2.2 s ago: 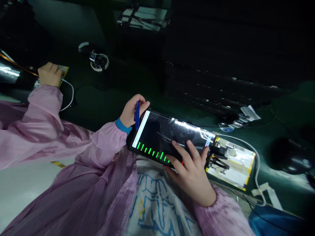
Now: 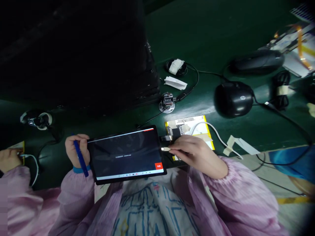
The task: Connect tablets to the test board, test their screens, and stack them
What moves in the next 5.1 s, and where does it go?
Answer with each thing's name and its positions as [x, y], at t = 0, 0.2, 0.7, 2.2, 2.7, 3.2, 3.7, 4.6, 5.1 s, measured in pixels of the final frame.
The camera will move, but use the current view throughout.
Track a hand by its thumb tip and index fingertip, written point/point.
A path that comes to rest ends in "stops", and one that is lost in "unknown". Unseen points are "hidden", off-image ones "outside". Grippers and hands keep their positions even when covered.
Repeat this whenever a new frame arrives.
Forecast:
black tablet: [126, 155] [125, 155] [126, 156] [126, 159] [127, 161] [127, 161] [126, 162] [127, 158] [127, 157]
blue pen: [81, 158] [80, 158] [81, 158] [86, 157] [88, 157] [89, 158] [89, 158] [82, 160] [82, 159]
white USB cable: [213, 128] [211, 126] [209, 128] [205, 130] [206, 131] [206, 131] [210, 129] stops
black earphone cable with taped coil: [195, 85] [195, 85] [195, 85] [195, 85] [195, 85] [195, 85] [193, 87] [190, 94] [190, 95]
left hand: [86, 138]/[80, 140] [84, 137]/[80, 140] [83, 137]/[82, 141] [94, 141]/[86, 143] [95, 141]/[88, 144] [95, 142]/[88, 144] [95, 142]/[89, 143] [93, 141]/[86, 141] [91, 140]/[84, 142]
right hand: [171, 150]/[169, 150] [169, 148]/[166, 148] [168, 147]/[164, 149] [160, 156]/[158, 157] [160, 157]/[158, 154] [163, 161]/[160, 156] [149, 126]/[143, 127] [166, 154]/[165, 153] [164, 156]/[165, 157]

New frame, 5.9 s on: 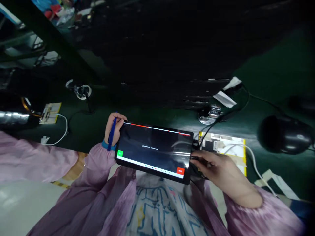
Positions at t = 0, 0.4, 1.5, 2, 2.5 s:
blue pen: [112, 134] [107, 132] [109, 128] [112, 129] [112, 128]
left hand: [125, 118]/[122, 118] [124, 120]/[125, 118] [124, 123]/[126, 116] [124, 125]/[127, 118] [124, 125]/[127, 118]

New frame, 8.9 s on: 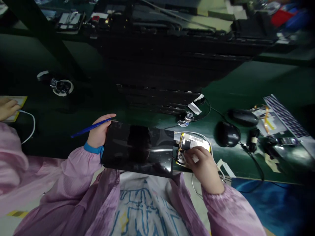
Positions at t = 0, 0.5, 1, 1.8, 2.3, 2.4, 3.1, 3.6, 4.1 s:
black tablet: [138, 149] [138, 149] [138, 149] [131, 142] [146, 153] [143, 154] [140, 152] [143, 150] [143, 150]
blue pen: [92, 128] [91, 128] [91, 128] [55, 163] [87, 177] [92, 179] [119, 173] [137, 168] [130, 170]
left hand: [112, 121]/[114, 115] [112, 122]/[114, 116] [111, 122]/[114, 116] [82, 132]/[79, 130] unknown
right hand: [186, 153]/[187, 154] [185, 151]/[184, 152] [184, 156]/[181, 155] [189, 152]/[192, 148] [176, 159]/[170, 146] [171, 158]/[167, 144] [155, 145]/[152, 132] [191, 113]/[189, 114] [193, 122]/[194, 124]

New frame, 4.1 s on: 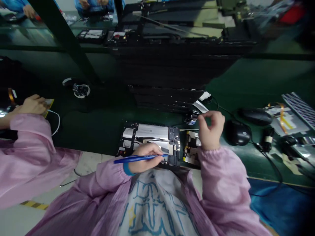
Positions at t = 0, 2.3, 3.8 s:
black tablet: [151, 142] hidden [139, 141]
blue pen: [139, 159] [95, 109] hidden
left hand: [161, 157]/[161, 156] [102, 90]/[98, 92] unknown

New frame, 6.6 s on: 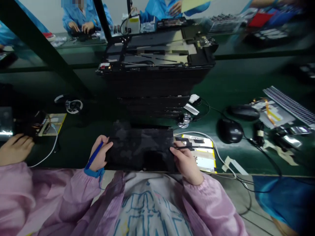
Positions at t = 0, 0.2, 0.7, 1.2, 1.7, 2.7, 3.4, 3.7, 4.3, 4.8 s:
black tablet: [142, 149] [144, 148] [142, 148] [141, 151] [154, 152] [145, 137] stops
blue pen: hidden [103, 156] [109, 157] [110, 160] [145, 161] [182, 152] [185, 153] [184, 153] [185, 153] [182, 154]
right hand: [170, 146]/[165, 145] [175, 144]/[174, 140] [167, 139]/[168, 131] [172, 143]/[171, 140] [195, 144]/[191, 142] [185, 153]/[187, 146] [187, 154]/[187, 148] [186, 154]/[187, 148] [186, 154]/[186, 148] [185, 154]/[185, 146]

